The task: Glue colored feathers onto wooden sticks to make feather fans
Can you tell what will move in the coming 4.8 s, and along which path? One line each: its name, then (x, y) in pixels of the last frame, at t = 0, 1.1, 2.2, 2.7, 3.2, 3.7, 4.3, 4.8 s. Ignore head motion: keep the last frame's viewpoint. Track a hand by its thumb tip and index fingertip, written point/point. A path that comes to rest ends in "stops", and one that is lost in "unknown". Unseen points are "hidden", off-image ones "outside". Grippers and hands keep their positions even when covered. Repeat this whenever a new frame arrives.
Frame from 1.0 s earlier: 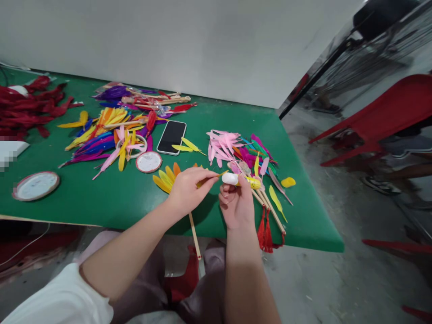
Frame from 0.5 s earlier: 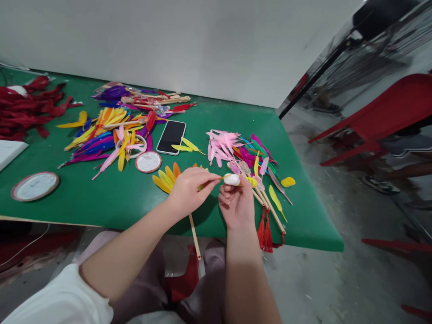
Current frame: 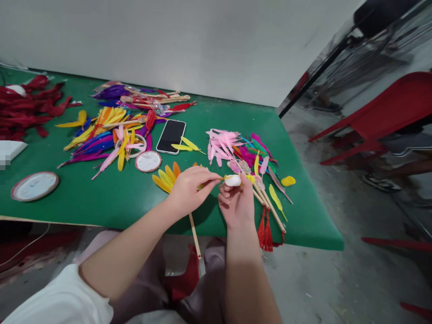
orange-yellow feather: (210, 183) (211, 183) (213, 182) (212, 180) (205, 174) (212, 184) stops

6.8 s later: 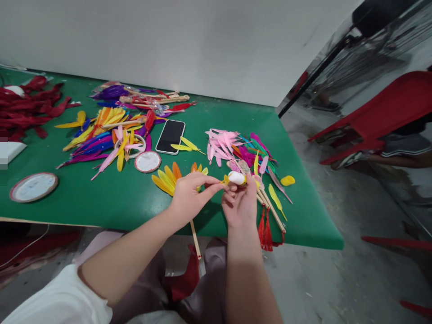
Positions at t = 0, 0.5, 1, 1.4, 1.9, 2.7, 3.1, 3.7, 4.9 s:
right hand: (247, 171)/(237, 178) (248, 172)/(239, 180) (248, 176)/(241, 174) (245, 177)/(239, 172) (243, 178)/(239, 171) (248, 183)/(247, 174) (246, 183)/(251, 176) (246, 182)/(245, 172) (250, 182)/(242, 176)

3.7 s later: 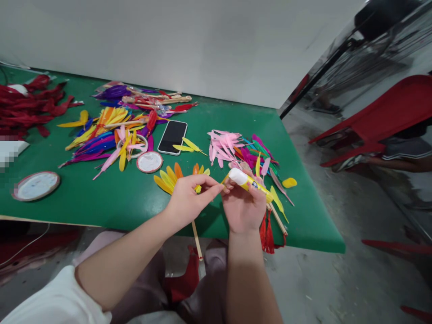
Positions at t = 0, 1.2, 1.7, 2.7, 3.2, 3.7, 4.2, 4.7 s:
yellow and white glue stick: (250, 184) (248, 186) (249, 186) (247, 180) (234, 184) (261, 188) (250, 185) (251, 185)
orange-yellow feather: (219, 187) (220, 184) (220, 187) (211, 177) (195, 171) (211, 179) (224, 188) (226, 188)
left hand: (221, 186)/(219, 193) (219, 185)/(219, 186) (223, 190)/(222, 189) (214, 178)/(214, 178) (200, 171)/(199, 170) (213, 182)/(214, 181) (226, 190)/(230, 187) (227, 192)/(233, 188)
right hand: (249, 185)/(248, 174) (254, 184)/(245, 178) (251, 184)/(245, 176) (235, 181)/(244, 164) (241, 189)/(238, 170) (307, 200)/(254, 184) (268, 179)/(252, 182) (270, 180)/(254, 185)

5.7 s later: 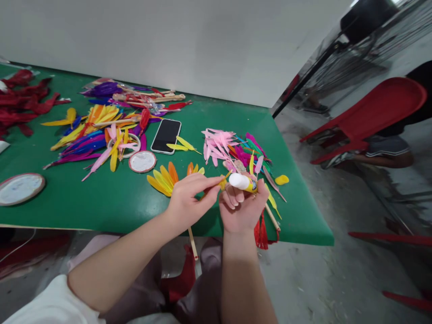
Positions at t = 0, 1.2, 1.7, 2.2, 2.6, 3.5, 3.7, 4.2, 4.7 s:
yellow and white glue stick: (243, 183) (241, 184) (246, 185) (251, 186) (251, 187) (246, 184) (243, 187) (230, 179) (225, 172)
orange-yellow feather: (220, 184) (219, 185) (218, 184) (219, 183) (219, 183) (195, 163) (191, 159) (175, 142) (181, 153)
left hand: (219, 187)/(226, 180) (219, 189)/(227, 183) (218, 190)/(226, 183) (218, 190)/(224, 183) (218, 192)/(224, 184) (198, 166)/(199, 163) (191, 160)/(193, 156) (177, 152)/(180, 151) (183, 163)/(182, 140)
right hand: (261, 177)/(249, 181) (260, 176)/(247, 180) (261, 178)/(246, 178) (263, 179)/(249, 178) (262, 179)/(249, 178) (256, 180)/(247, 177) (253, 183)/(244, 179) (249, 182)/(237, 174) (212, 174)/(218, 166)

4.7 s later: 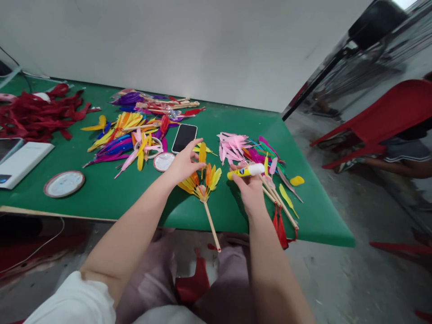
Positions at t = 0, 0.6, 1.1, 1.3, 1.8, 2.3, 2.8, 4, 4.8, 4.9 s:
yellow and white glue stick: (246, 172) (237, 170) stops
orange-yellow feather: (203, 155) (200, 159) (200, 164) (200, 166) (198, 170) (197, 171) (197, 173) stops
left hand: (204, 164)/(204, 143) (202, 154)/(201, 159) (203, 161)/(199, 158) (202, 163)/(199, 162) (199, 165)/(199, 157) (198, 166)/(197, 156) (198, 168)/(199, 158) (197, 169)/(199, 160) (196, 165)/(196, 157) (195, 163)/(195, 156)
right hand: (233, 174)/(237, 167) (228, 177)/(243, 163) (204, 206)/(207, 207) (207, 205)/(211, 207) (205, 198)/(208, 193) (206, 197)/(207, 190) (207, 198)/(206, 187) (209, 199)/(200, 192) stops

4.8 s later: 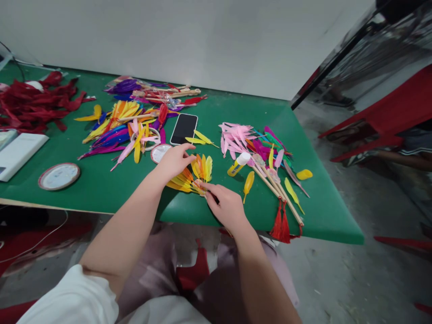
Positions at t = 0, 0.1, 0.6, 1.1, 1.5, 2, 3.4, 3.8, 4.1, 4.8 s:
left hand: (195, 157)/(196, 149) (195, 155)/(194, 147) (194, 157)/(196, 147) (193, 157)/(196, 147) (194, 156)/(197, 146) (191, 154)/(195, 144) (194, 157)/(197, 146) (187, 147)/(190, 137) stops

